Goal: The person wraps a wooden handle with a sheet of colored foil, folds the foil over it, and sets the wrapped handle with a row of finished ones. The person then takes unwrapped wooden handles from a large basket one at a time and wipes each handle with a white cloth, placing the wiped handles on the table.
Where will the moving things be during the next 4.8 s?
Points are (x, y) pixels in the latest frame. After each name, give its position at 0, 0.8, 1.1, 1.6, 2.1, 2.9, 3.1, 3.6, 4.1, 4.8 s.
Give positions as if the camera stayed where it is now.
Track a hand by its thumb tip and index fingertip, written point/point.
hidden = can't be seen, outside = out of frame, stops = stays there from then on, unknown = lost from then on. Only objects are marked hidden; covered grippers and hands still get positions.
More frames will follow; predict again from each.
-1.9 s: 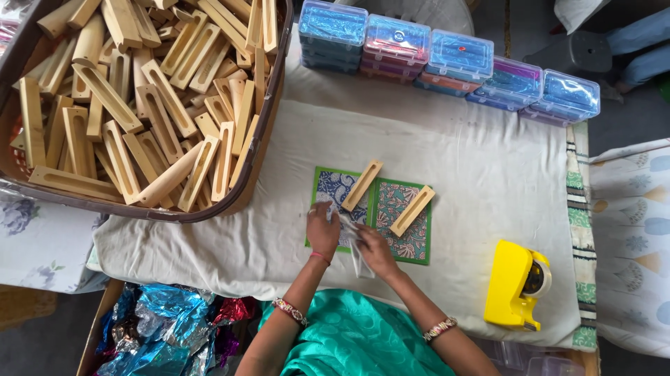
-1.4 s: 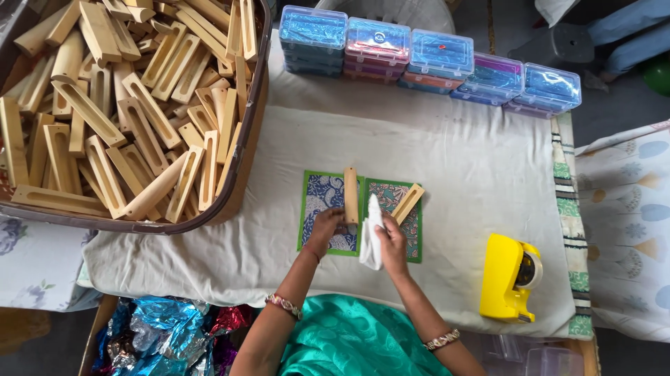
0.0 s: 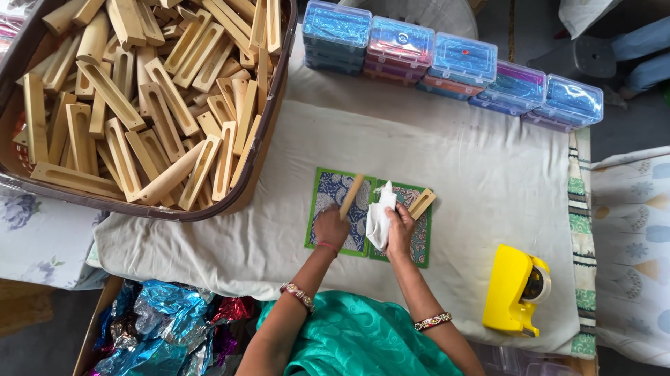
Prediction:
slotted wooden handle: (351, 197) (344, 192) (345, 196) (354, 196) (370, 197) (366, 202) (343, 206) stops
white cloth: (380, 217) (336, 190) (338, 182) (344, 187) (378, 173) (378, 186) (378, 198) (350, 196) (359, 190) (339, 201)
left hand: (344, 219)/(337, 212) (340, 217)/(345, 209) (343, 220)/(345, 209) (348, 223)/(352, 213) (367, 216)/(372, 205) (361, 210)/(366, 215) (332, 210)/(343, 219) (332, 206)/(341, 220) (330, 205)/(342, 217) (319, 202)/(336, 214)
right hand: (388, 209)/(386, 202) (337, 202)/(336, 188) (341, 190)/(340, 179) (347, 201)/(345, 191) (372, 185)/(378, 172) (377, 183)/(384, 170) (378, 194)/(380, 187) (351, 216)/(346, 197) (364, 202)/(355, 189) (341, 217)/(337, 199)

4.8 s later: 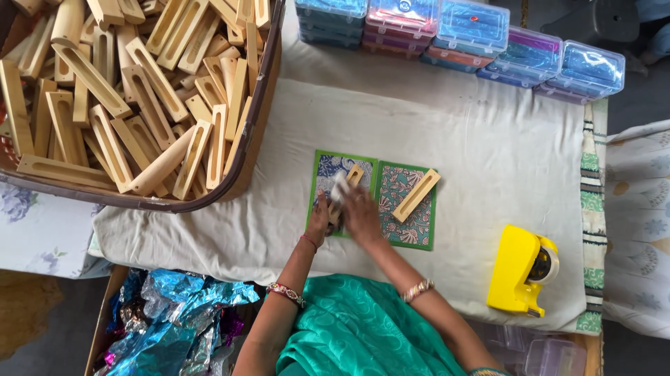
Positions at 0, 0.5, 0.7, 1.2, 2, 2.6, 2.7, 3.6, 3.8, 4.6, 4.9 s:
slotted wooden handle: (344, 193) (346, 192) (345, 191) (349, 191) (351, 206) (338, 189) (341, 193) (349, 194) (347, 187) (342, 158) (342, 158)
white cloth: (340, 188) (337, 207) (340, 203) (344, 219) (371, 192) (342, 220) (354, 229) (360, 189) (360, 201) (438, 246) (391, 209)
left hand: (320, 189)/(339, 200) (322, 191)/(335, 203) (322, 190)/(336, 199) (326, 189)/(342, 197) (349, 211)/(356, 221) (332, 187)/(340, 187) (332, 186)/(340, 184) (349, 186)/(359, 197) (350, 184)/(357, 190) (415, 221)/(400, 187) (380, 212)/(377, 200)
right hand: (343, 205)/(338, 187) (340, 223)/(338, 200) (349, 214)/(338, 200) (344, 226)/(339, 210) (366, 175)/(364, 167) (340, 235)/(341, 210) (355, 239)/(354, 218) (359, 202)/(353, 180) (360, 204)/(357, 185) (445, 234)/(454, 226) (396, 220)/(398, 207)

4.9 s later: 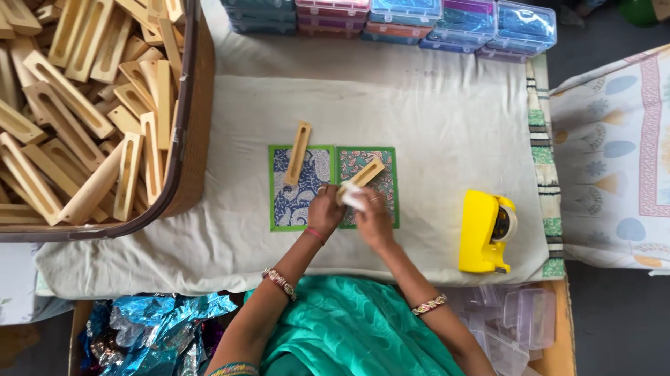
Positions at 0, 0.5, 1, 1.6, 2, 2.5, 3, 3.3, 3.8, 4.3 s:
slotted wooden handle: (362, 178) (346, 187) (346, 187) (341, 181) (336, 186) (346, 188) (348, 182) (345, 168) (352, 188) (320, 181)
white cloth: (352, 196) (360, 174) (366, 170) (320, 199) (348, 153) (361, 170) (360, 157) (338, 184) (366, 178) (355, 167)
left hand: (342, 201)/(338, 189) (334, 214)/(327, 196) (333, 213)/(325, 193) (328, 212)/(329, 207) (328, 209)/(324, 200) (335, 206)/(337, 203) (340, 178)/(351, 187) (329, 176)/(342, 179) (349, 196)/(350, 198) (304, 180)/(321, 189)
right hand: (358, 207)/(357, 193) (364, 186)/(359, 175) (367, 181)/(366, 168) (327, 214)/(318, 198) (347, 162)/(347, 149) (358, 161)/(361, 154) (359, 164)/(364, 151) (337, 203)/(339, 180) (369, 148)/(368, 152) (357, 186)/(356, 165)

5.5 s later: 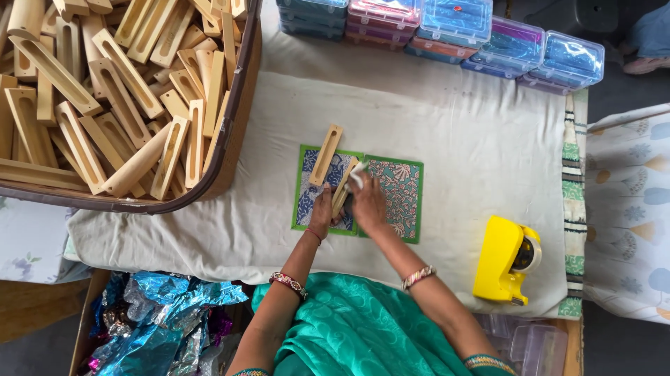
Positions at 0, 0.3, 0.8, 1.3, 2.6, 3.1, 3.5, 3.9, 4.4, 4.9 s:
white cloth: (357, 175) (352, 204) (351, 161) (335, 211) (355, 231) (368, 162) (342, 199) (372, 181) (353, 185) (377, 184)
left hand: (325, 183)/(344, 192) (326, 184)/(343, 191) (330, 187)/(344, 190) (322, 183)/(340, 183) (321, 185)/(339, 181) (342, 197)/(345, 188) (337, 197)/(342, 188) (332, 188)/(343, 194) (335, 183)/(342, 206) (348, 203)/(351, 210)
right hand: (360, 193)/(349, 178) (353, 221)/(344, 204) (352, 179)/(351, 159) (339, 234)/(333, 215) (351, 227)/(345, 212) (366, 179)/(366, 164) (343, 218)/(340, 199) (376, 176)/(377, 160) (352, 188)/(353, 174) (387, 164)/(382, 165)

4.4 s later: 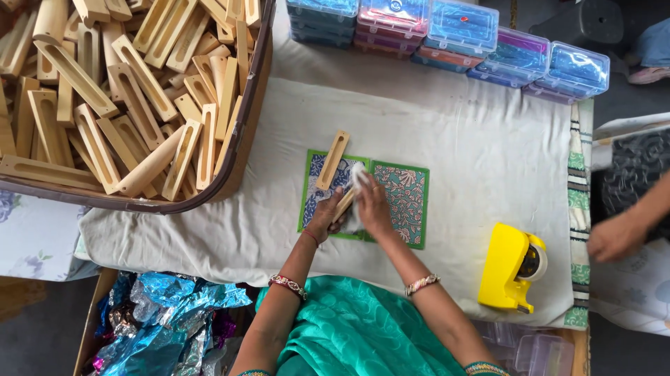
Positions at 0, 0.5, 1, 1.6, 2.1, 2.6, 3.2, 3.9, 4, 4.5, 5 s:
slotted wooden handle: (345, 202) (354, 190) (346, 187) (342, 188) (340, 191) (337, 192) (371, 197) (362, 182) (365, 182) (363, 179) (346, 184)
white cloth: (357, 188) (382, 188) (338, 199) (327, 197) (348, 199) (339, 168) (380, 207) (366, 204) (374, 192) (357, 226) (409, 214)
left hand: (340, 186)/(346, 209) (352, 206)/(355, 213) (332, 196)/(346, 198) (313, 194)/(340, 190) (329, 196)/(342, 193) (333, 198)/(343, 197) (363, 214)/(368, 207) (358, 192)/(368, 186) (358, 192)/(369, 188) (355, 185)/(365, 178) (337, 183)/(347, 184)
right hand: (357, 191)/(357, 177) (391, 167)/(386, 168) (336, 201)/(339, 193) (333, 217)/(329, 198) (346, 216)/(346, 199) (335, 180)/(337, 164) (388, 163)/(381, 176) (357, 208)/(369, 186) (366, 201)/(376, 179) (361, 213)/(371, 197) (442, 210)/(459, 200)

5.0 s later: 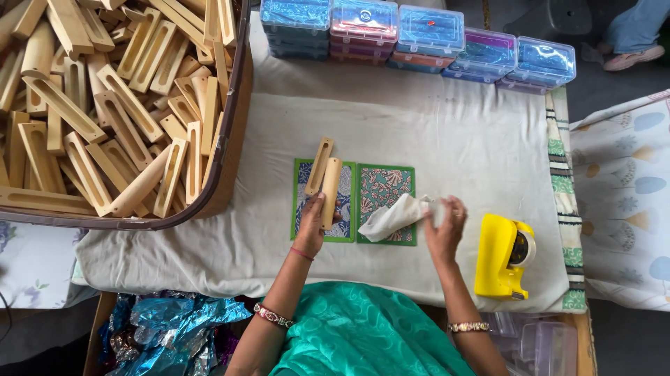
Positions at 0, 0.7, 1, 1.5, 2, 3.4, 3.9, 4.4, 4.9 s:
slotted wooden handle: (330, 193) (358, 196) (362, 202) (351, 203) (344, 200) (342, 197) (341, 199) (345, 198) (395, 181)
white cloth: (395, 217) (347, 207) (377, 180) (375, 186) (366, 181) (335, 223) (350, 185) (359, 245) (410, 237)
left hand: (321, 193)/(331, 193) (335, 199)/(356, 200) (354, 206)/(364, 216) (346, 216)/(339, 204) (334, 216)/(339, 206) (328, 213)/(334, 207) (329, 213)/(335, 206) (332, 210)/(337, 204) (390, 199)/(390, 183)
right hand: (427, 211)/(442, 199) (345, 217)/(353, 196) (376, 170)/(379, 163) (376, 194)/(374, 179) (366, 195)/(363, 179) (343, 235)/(331, 223) (354, 201)/(343, 183) (369, 251)/(355, 242) (413, 240)/(413, 224)

